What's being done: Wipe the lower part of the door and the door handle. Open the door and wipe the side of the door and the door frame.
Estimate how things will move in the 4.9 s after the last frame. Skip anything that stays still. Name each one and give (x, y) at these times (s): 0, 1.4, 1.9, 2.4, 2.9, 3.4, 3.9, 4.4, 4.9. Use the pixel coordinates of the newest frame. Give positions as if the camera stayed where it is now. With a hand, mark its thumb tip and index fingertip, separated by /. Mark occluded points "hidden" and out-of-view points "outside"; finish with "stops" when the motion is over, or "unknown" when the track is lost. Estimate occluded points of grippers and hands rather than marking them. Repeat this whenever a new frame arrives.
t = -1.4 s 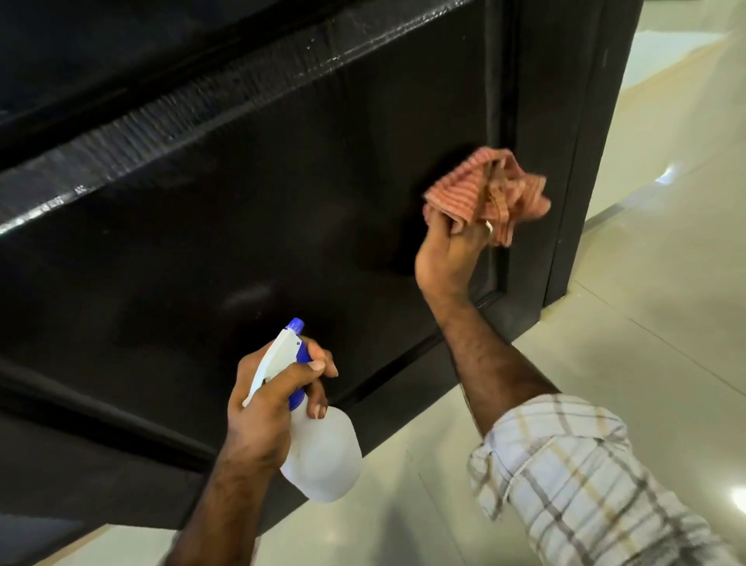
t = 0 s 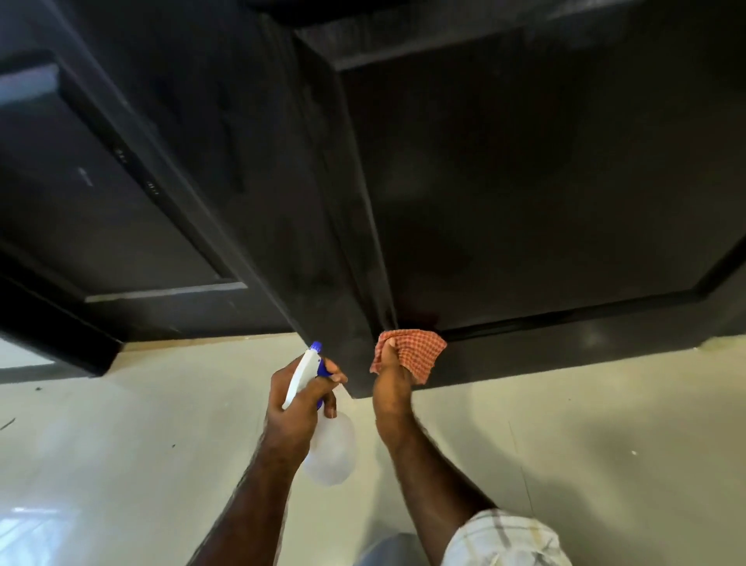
translucent spray bottle with blue nozzle: (325, 426) (642, 281) outside (744, 37) hidden hidden hidden hidden hidden
red checkered cloth: (410, 352) outside outside outside hidden hidden hidden hidden hidden
left hand: (328, 377)/(335, 376) (680, 193)/(705, 200) outside outside unknown
right hand: (382, 342)/(395, 334) outside outside outside unknown

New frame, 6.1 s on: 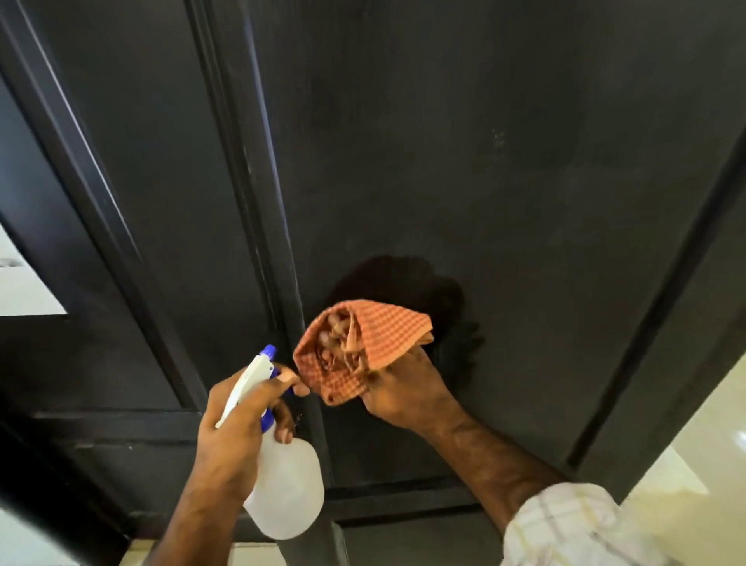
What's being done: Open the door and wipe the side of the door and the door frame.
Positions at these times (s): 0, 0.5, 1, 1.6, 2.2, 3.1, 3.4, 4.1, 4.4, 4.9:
translucent spray bottle with blue nozzle: (277, 461) (323, 373) (242, 423) (61, 458) (71, 507) outside outside (123, 485) (122, 472) (123, 469)
red checkered cloth: (356, 347) (455, 156) (523, 86) (172, 230) (251, 391) (298, 538) (278, 540) (247, 453) (243, 496) (258, 480)
dark paneled door with silver knob: (455, 257) (455, 257) (455, 257) (455, 257) (455, 257) (455, 257) (455, 257) (476, 364) (495, 355) (489, 352)
left hand: (286, 372)/(280, 374) (333, 281)/(343, 290) (246, 327)/(260, 337) (110, 383)/(94, 387) (128, 445)/(121, 449) outside outside (173, 475)/(175, 476) (166, 458)/(179, 455) (174, 455)/(174, 448)
right hand: (358, 371)/(344, 338) (408, 201)/(428, 129) (419, 127)/(468, 59) (153, 259)/(146, 201) (230, 410)/(223, 380) (323, 544)/(304, 524) (302, 556)/(290, 531) (248, 446)/(262, 446) (272, 482)/(283, 474) (241, 498)/(257, 470)

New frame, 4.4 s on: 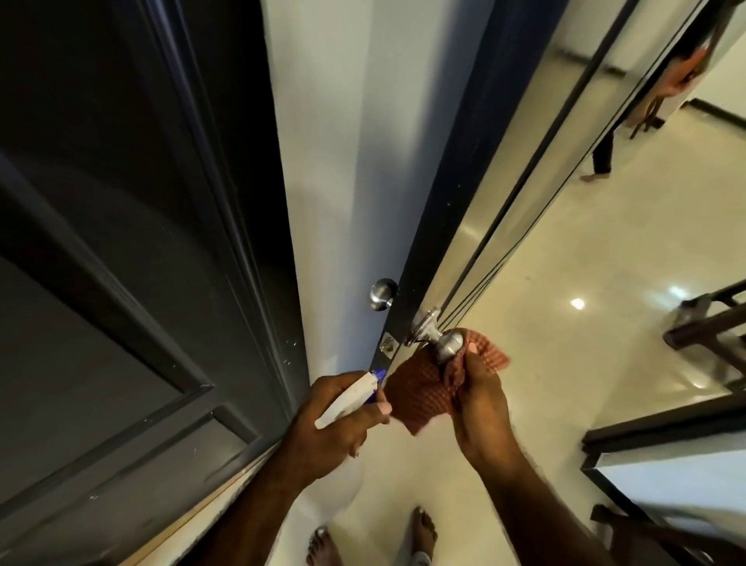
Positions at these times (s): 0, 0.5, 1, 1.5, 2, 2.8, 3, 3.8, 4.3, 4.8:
translucent spray bottle with blue nozzle: (338, 461) (340, 457) (350, 465) (353, 469) (374, 463) (437, 458) (432, 463) (400, 481) (346, 482) (333, 478)
red checkered cloth: (434, 383) (441, 361) (455, 333) (433, 384) (451, 362) (474, 305) (439, 321) (438, 314) (427, 324) (433, 350)
dark paneled door with silver knob: (513, 163) (519, 161) (515, 160) (503, 174) (486, 168) (443, 176) (433, 180) (432, 179) (463, 180) (470, 184)
left hand: (392, 404)/(378, 396) (387, 397)/(384, 391) (399, 403)/(388, 395) (401, 406)/(392, 398) (417, 398)/(413, 404) (454, 377)/(441, 380) (442, 378)/(432, 383) (390, 398)/(399, 399) (354, 401)/(366, 405) (362, 398)/(367, 402)
right hand: (474, 348)/(450, 342) (438, 384)/(430, 356) (434, 352)/(426, 345) (458, 331)/(441, 335) (449, 367)/(438, 341) (456, 324)/(454, 303) (440, 346)/(428, 319) (430, 344)/(423, 327) (412, 371)/(412, 362) (472, 304)/(443, 301)

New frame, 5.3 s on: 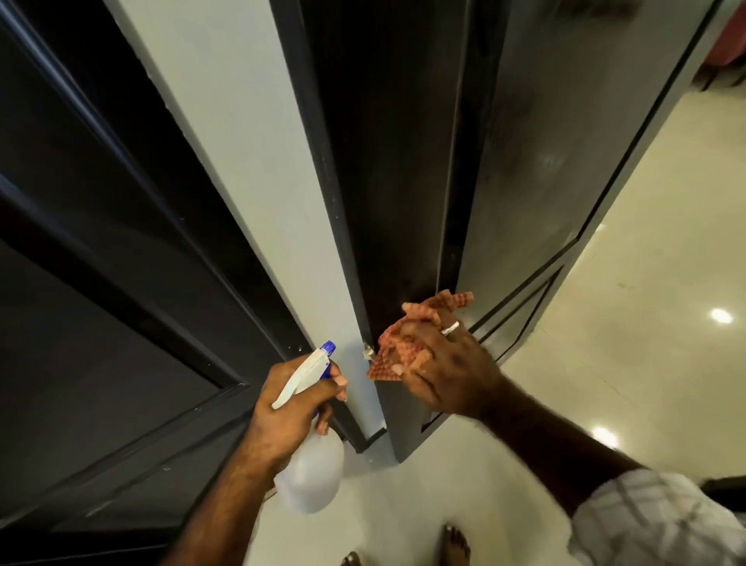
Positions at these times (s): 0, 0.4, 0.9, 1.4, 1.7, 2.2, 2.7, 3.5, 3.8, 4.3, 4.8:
translucent spray bottle with blue nozzle: (312, 443) (329, 441) (355, 432) (367, 419) (372, 413) (370, 413) (340, 419) (258, 439) (250, 449) (273, 441) (291, 439)
red checkered cloth: (411, 334) (435, 320) (442, 342) (452, 305) (454, 275) (445, 316) (445, 277) (408, 340) (416, 370) (434, 340) (418, 361)
dark paneled door with silver knob: (490, 187) (482, 185) (473, 184) (480, 177) (479, 169) (474, 164) (483, 175) (485, 170) (498, 178) (488, 190) (490, 193)
left hand: (341, 375)/(341, 383) (359, 372)/(359, 379) (391, 367)/(391, 373) (400, 349)/(400, 360) (403, 347)/(404, 358) (402, 344)/(402, 354) (371, 350)/(377, 361) (295, 375)/(305, 379) (291, 386)/(302, 385) (312, 382)/(323, 379) (334, 375)/(336, 379)
right hand: (400, 372)/(400, 352) (449, 302)/(440, 306) (442, 326)/(435, 326) (447, 304)/(449, 288) (455, 262)/(457, 255) (443, 320)/(440, 302) (448, 264)/(450, 243) (393, 356)/(396, 342) (431, 322)/(420, 324) (411, 394)/(402, 375) (436, 322)/(431, 317)

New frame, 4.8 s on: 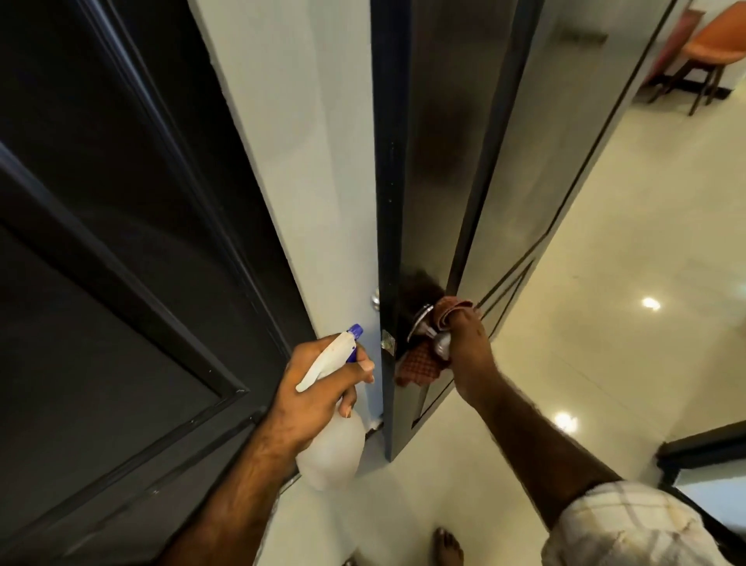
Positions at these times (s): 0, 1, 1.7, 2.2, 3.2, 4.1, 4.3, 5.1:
translucent spray bottle with blue nozzle: (333, 426) (382, 426) (378, 427) (401, 476) (381, 500) (378, 459) (385, 462) (388, 486)
red checkered cloth: (430, 348) (426, 333) (453, 357) (445, 326) (433, 338) (421, 343) (426, 347) (455, 363)
dark paneled door with silver knob: (490, 187) (483, 187) (471, 192) (473, 193) (481, 182) (491, 176) (489, 176) (486, 180)
left hand: (370, 360)/(369, 365) (382, 355)/(393, 359) (387, 355)/(389, 357) (429, 386)/(422, 403) (393, 405)/(401, 409) (383, 377)/(392, 383) (399, 374)/(397, 383) (390, 395)/(399, 398)
right hand: (446, 309)/(437, 306) (409, 366)/(417, 333) (464, 331)/(432, 341) (447, 319)/(450, 308) (440, 308)/(431, 323) (423, 393)/(424, 326) (438, 392)/(420, 337) (458, 349)/(437, 346)

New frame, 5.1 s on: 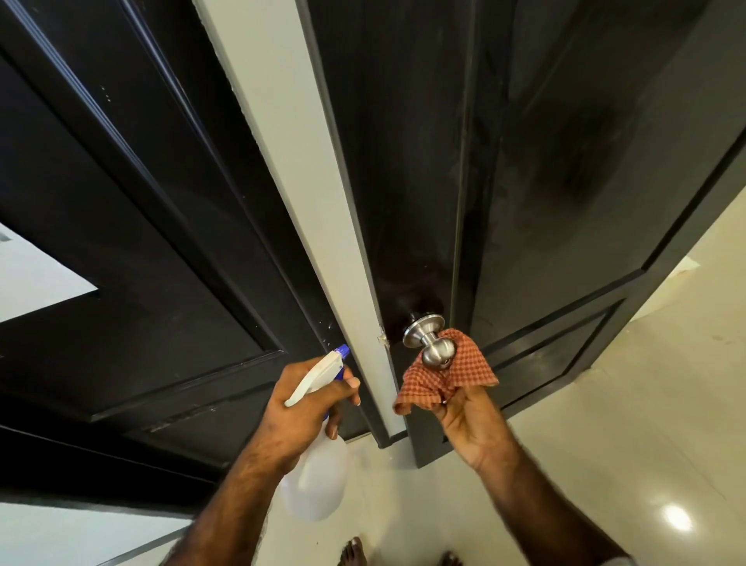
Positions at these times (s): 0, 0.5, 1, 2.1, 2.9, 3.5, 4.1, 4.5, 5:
translucent spray bottle with blue nozzle: (317, 450) (313, 450) (325, 444) (307, 414) (394, 434) (587, 560) (647, 493) (661, 339) outside
red checkered cloth: (446, 376) (431, 323) (420, 363) (434, 364) outside outside outside outside outside
dark paneled door with silver knob: (513, 198) (514, 197) (524, 186) (543, 180) outside outside outside stops
left hand: (349, 379)/(354, 383) (345, 377)/(349, 380) (359, 373)/(363, 378) (353, 356)/(356, 366) (478, 414)/(473, 420) outside outside outside outside
right hand: (450, 363)/(435, 355) (403, 340)/(450, 303) (413, 376)/(432, 336) (417, 390)/(441, 336) (674, 564)/(700, 546) outside outside outside outside

